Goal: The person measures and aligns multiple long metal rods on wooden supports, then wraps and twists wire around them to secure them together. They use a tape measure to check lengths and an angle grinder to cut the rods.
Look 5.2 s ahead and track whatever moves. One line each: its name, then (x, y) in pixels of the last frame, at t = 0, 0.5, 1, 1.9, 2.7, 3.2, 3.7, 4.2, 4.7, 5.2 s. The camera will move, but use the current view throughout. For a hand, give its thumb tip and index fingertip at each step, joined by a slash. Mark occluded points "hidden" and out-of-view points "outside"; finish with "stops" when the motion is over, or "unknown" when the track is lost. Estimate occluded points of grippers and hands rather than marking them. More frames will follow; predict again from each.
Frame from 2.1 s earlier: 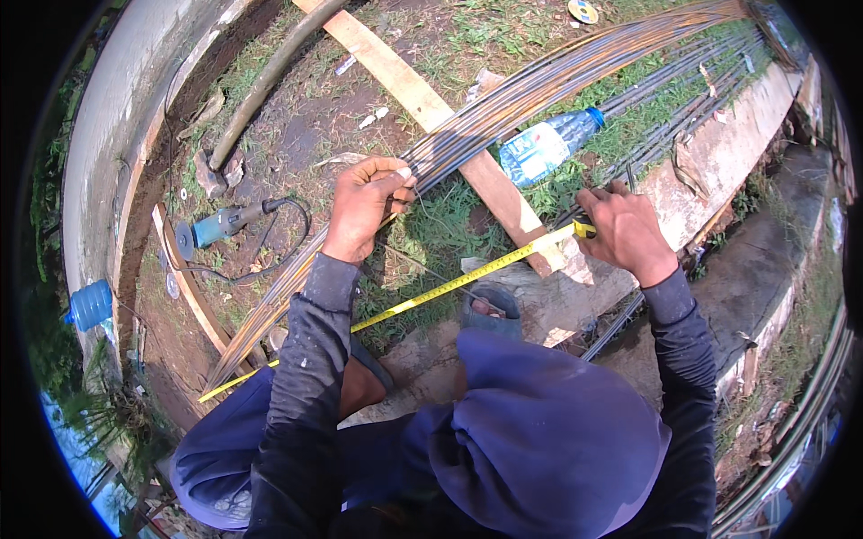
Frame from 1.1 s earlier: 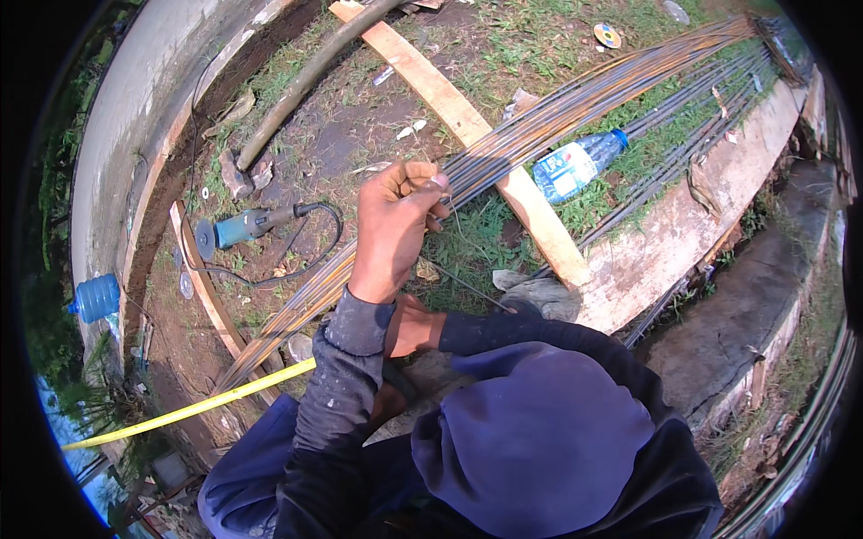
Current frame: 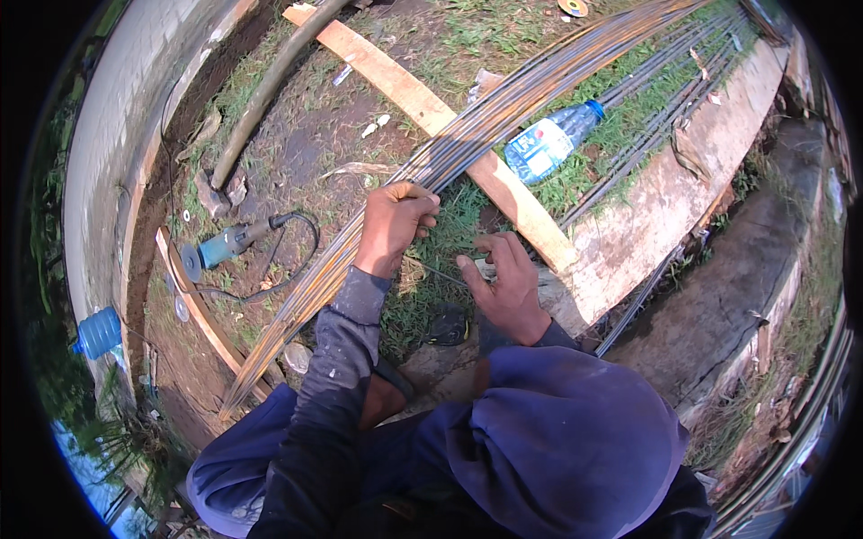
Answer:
bundle of long rusty metal rods: (456, 148) (456, 148) (456, 148) (456, 148) (450, 145) (449, 142) (440, 131) (414, 124) (396, 141) (394, 157)
thin tie wire: (440, 216) (464, 209) hidden hidden (458, 188) (458, 188) (453, 173) hidden hidden hidden
left hand: (433, 197)/(434, 201) (468, 223)/(468, 228) (420, 180)/(419, 185) (410, 150)/(413, 158) (414, 139)/(422, 134) (416, 153)/(424, 131) (436, 176)/(432, 138) (427, 179)/(426, 138) (400, 163)/(397, 144) (447, 199)/(415, 168)
right hand: (461, 267)/(474, 245) (489, 289)/(490, 277) (506, 285)/(503, 282) (478, 224)/(469, 228) (471, 204)/(466, 203) (473, 198)/(470, 196) (470, 181)/(469, 173) (450, 163)/(437, 133) (442, 167)/(437, 140) (445, 155)/(446, 149)

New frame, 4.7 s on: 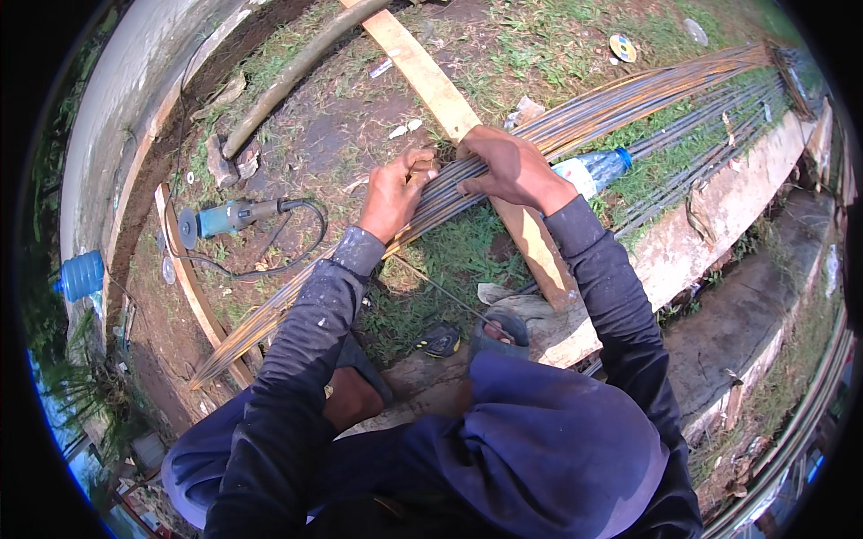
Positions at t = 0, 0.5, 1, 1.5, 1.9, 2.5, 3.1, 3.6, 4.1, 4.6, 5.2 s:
bundle of long rusty metal rods: (465, 181) (461, 186) (462, 191) (472, 194) (470, 192) (471, 189) (478, 184) (485, 180) (495, 175) (479, 182) (492, 175)
thin tie wire: hidden hidden hidden hidden (481, 179) (473, 181) (477, 176) (487, 179) (500, 181) (471, 184) (479, 185)
left hand: (425, 173)/(427, 153) (465, 219)/(439, 180) (460, 215)/(444, 191) (470, 225)/(455, 185) (484, 215)/(476, 171) (485, 207)/(474, 171) (483, 195)/(476, 179) (480, 197)/(476, 184) (491, 188)/(489, 176) (471, 189)/(467, 182) (476, 182)/(474, 178)
right hand: (468, 187)/(469, 159) (473, 175)/(476, 169) (476, 186)/(485, 175) (487, 185)/(489, 177) (487, 180)/(486, 164) (479, 193)/(480, 168) (483, 174)/(488, 168) (499, 180)/(509, 170) (506, 176)/(503, 180) (475, 197)/(490, 202) (472, 213)/(487, 211)

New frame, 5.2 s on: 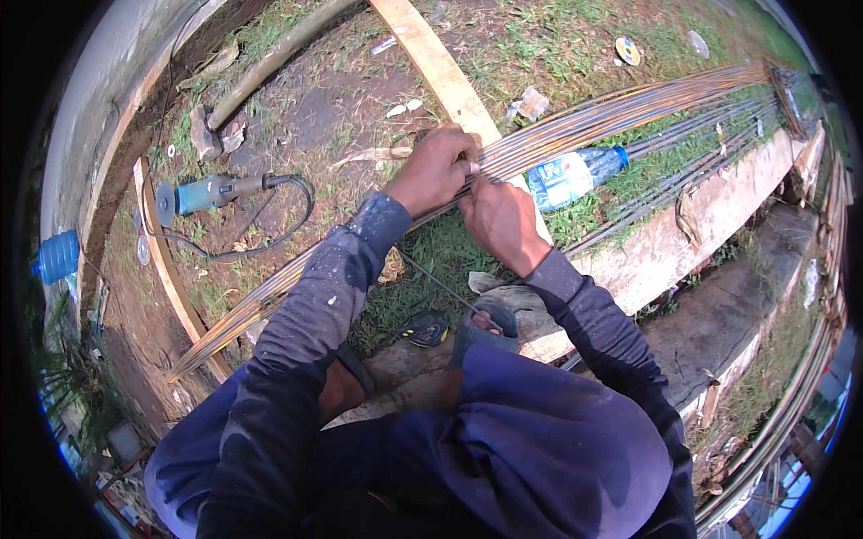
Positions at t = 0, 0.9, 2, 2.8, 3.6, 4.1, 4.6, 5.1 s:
bundle of long rusty metal rods: (488, 162) (474, 178) (474, 178) (474, 178) (474, 178) (474, 178) (496, 159) (498, 160)
short thin metal rod: (445, 287) (445, 287) (445, 287) (445, 287) (436, 269) (573, 240) (584, 211) (567, 207)
thin tie wire: (475, 171) (472, 157) (487, 170) (497, 167) (486, 168) stops
left hand: (473, 168)/(470, 163) (457, 154)/(471, 149) (250, 262)/(252, 233) (332, 300)/(333, 282) (345, 274)/(344, 253) (375, 234)/(377, 210) (489, 186)/(479, 155) (476, 181)/(480, 156)
right hand: (466, 199)/(481, 198) (492, 192)/(486, 178) (498, 164)/(509, 169) (507, 164)/(527, 177) (454, 290)/(459, 279) (612, 270)/(612, 255) (606, 231)/(609, 227) (586, 221)/(591, 219)

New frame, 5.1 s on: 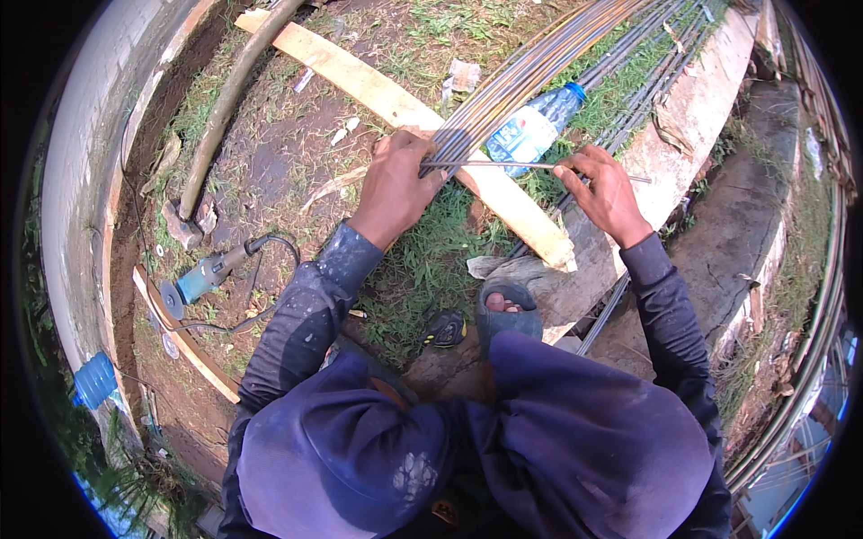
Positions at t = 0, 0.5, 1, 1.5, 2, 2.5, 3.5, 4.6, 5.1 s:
short thin metal rod: (535, 166) (526, 189) (510, 203) (522, 214) (532, 205) (529, 194) (516, 224) hidden hidden
thin tie wire: (444, 155) (451, 162) (434, 156) (446, 155) (437, 163) (435, 155) (439, 154) (412, 147) (413, 146)
left hand: (437, 174)/(432, 148) (425, 170)/(446, 163) (434, 157)/(421, 160) (442, 155)/(431, 166) (418, 170)/(411, 170) (417, 163)/(421, 156) (432, 160)/(424, 147) (419, 167)/(418, 157) (417, 163)/(420, 152)
right hand: (563, 172)/(569, 166) (553, 201)/(559, 202) (540, 226)/(541, 226) (538, 230)/(539, 228) (517, 205)/(523, 194) (439, 168)/(456, 165) (425, 174)/(447, 172) (439, 166)/(431, 151) (441, 166)/(420, 147)

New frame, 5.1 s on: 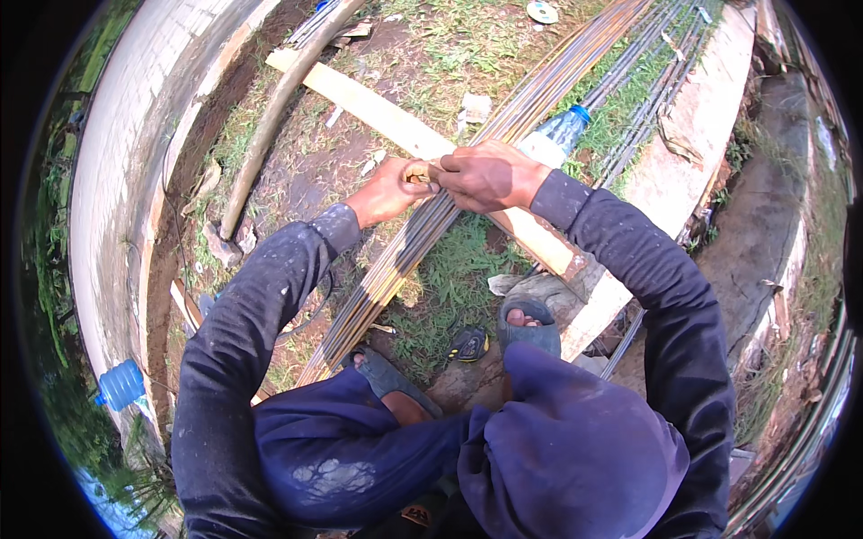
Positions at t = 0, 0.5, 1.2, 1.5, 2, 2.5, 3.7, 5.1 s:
thin tie wire: (434, 174) (434, 174) (430, 179) hidden hidden hidden (459, 186) (459, 186)
left hand: (439, 190)/(442, 180) (438, 190)/(446, 179) (438, 196)/(448, 186) (443, 194)/(448, 184) (448, 190)/(455, 182) (426, 179)/(435, 174) (418, 223)/(415, 214) (303, 114)/(292, 91)
right hand: (460, 191)/(440, 175) (451, 192)/(434, 173) (446, 190)/(440, 176) (453, 187)/(461, 178) (456, 185)/(470, 171) (432, 172)/(457, 152) (535, 252)/(536, 236) (469, 262)/(466, 267)

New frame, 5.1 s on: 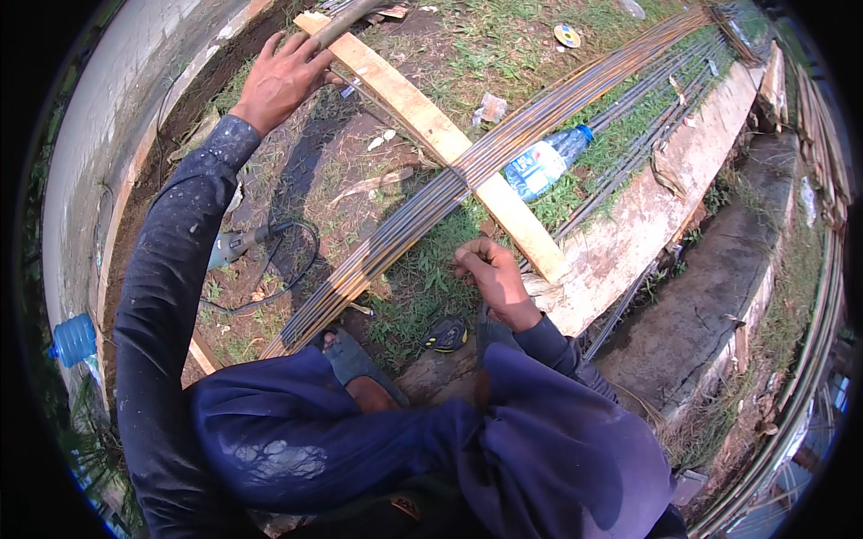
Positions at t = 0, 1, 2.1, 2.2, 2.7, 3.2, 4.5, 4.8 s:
short thin metal rod: (502, 222) (466, 101) (516, 117) (512, 113) (423, 92) (508, 106) (543, 147) (509, 103)
left hand: (329, 75)/(324, 49) (434, 220)/(421, 204) stops
right hand: (462, 251)/(456, 256) (454, 57)/(452, 63) (529, 78)/(531, 68) (525, 72)/(524, 60) (414, 71)/(404, 31) (509, 72)/(517, 62) (574, 125)/(581, 123) (521, 54)/(540, 42)

